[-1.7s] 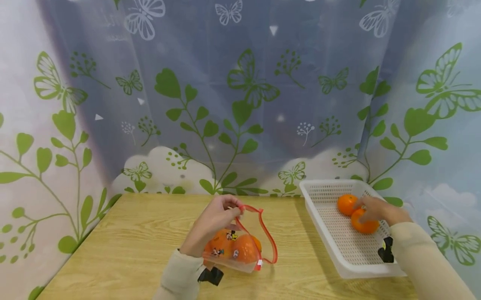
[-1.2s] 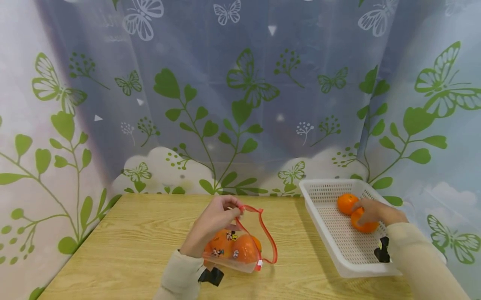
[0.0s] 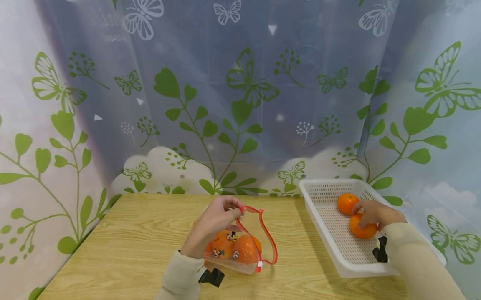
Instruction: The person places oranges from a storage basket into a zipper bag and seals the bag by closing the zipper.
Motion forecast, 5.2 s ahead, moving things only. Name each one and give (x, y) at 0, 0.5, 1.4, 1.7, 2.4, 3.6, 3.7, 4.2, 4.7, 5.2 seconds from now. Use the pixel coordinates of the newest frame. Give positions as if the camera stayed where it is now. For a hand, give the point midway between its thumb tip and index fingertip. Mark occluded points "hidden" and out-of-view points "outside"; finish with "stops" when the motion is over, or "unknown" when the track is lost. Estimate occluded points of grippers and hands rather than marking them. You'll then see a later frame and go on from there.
orange: (363, 225) (358, 223) (350, 215) (348, 214) (340, 209) (319, 205) (316, 205) (304, 209) (294, 216) (284, 221)
right hand: (350, 216) (348, 212) (342, 207) (340, 205) (334, 200) (315, 198) (313, 199) (301, 204) (290, 210) (281, 216)

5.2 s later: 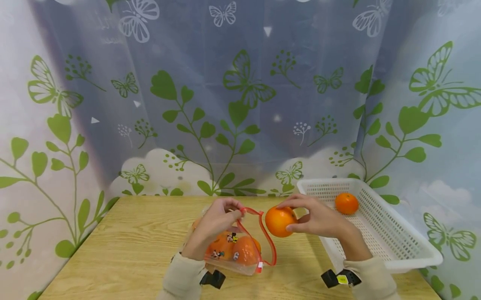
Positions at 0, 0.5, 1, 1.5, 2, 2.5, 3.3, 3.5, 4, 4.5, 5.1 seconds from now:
clear zipper bag with red seal: (234, 244) (235, 244) (235, 244) (234, 245) (233, 244) (233, 241) (233, 234) stops
orange: (281, 221) (271, 226) (265, 227) (258, 225) (254, 224) (250, 221) hidden hidden hidden hidden hidden
left hand: (244, 208) (244, 209) (245, 208) (245, 208) (244, 207) (242, 205) (237, 198) stops
right hand: (278, 216) (269, 221) (264, 223) (258, 222) (251, 223) (250, 220) (260, 211) (265, 206) (280, 202) (303, 192) (326, 191)

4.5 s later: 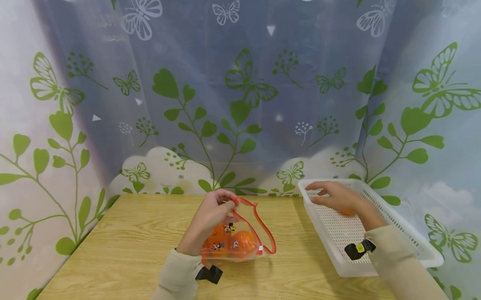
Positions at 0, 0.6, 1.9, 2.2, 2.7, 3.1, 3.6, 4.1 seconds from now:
orange: (347, 208) (347, 208) (348, 211) (347, 212) (346, 213) (343, 206) (336, 202) (328, 203)
right hand: (304, 192) (327, 191) (337, 201) (337, 205) (336, 206) (332, 200) (325, 197) (319, 199)

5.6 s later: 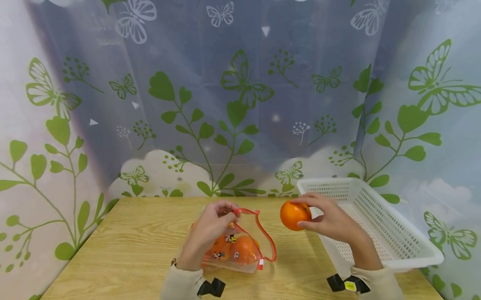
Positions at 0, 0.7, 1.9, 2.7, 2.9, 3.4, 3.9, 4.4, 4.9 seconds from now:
orange: (295, 215) (281, 222) (262, 229) (256, 228) (254, 227) (250, 228) (247, 227) (244, 226) (244, 232)
right hand: (290, 211) (277, 219) (260, 225) (253, 225) (253, 224) (251, 227) (251, 227) (254, 225) (260, 216)

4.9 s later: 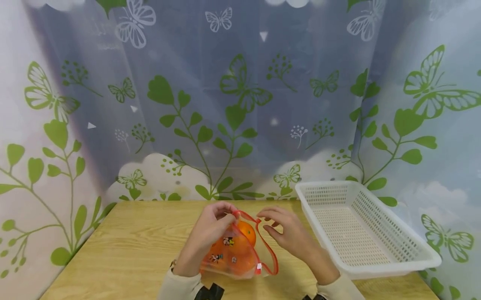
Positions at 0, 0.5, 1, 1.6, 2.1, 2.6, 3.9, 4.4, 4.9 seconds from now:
clear zipper bag with red seal: (233, 247) (233, 249) (230, 247) (239, 237) (242, 233) stops
orange: (243, 235) (240, 235) (239, 233) (254, 229) (257, 227) (265, 230) (265, 234) (260, 237) (258, 238)
left hand: (238, 211) (237, 209) (233, 204) (223, 215) (217, 223) (203, 206) (207, 197) (210, 197) (208, 200)
right hand: (259, 219) (257, 223) (262, 211) (274, 199) (278, 195) (287, 186) (219, 191) (212, 197) (219, 200)

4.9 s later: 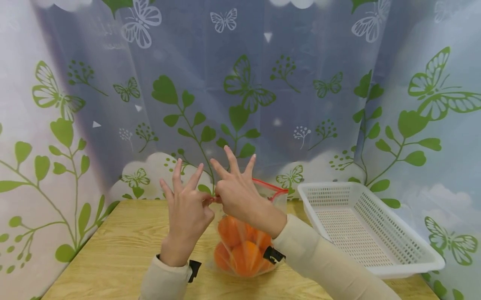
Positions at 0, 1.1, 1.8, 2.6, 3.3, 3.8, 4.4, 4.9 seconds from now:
left hand: (212, 200) (204, 200) (205, 200) (210, 199) (204, 199) (202, 199) stops
right hand: (222, 199) (230, 198) (233, 199) (228, 200) (234, 198) (243, 198) (250, 198) (255, 197)

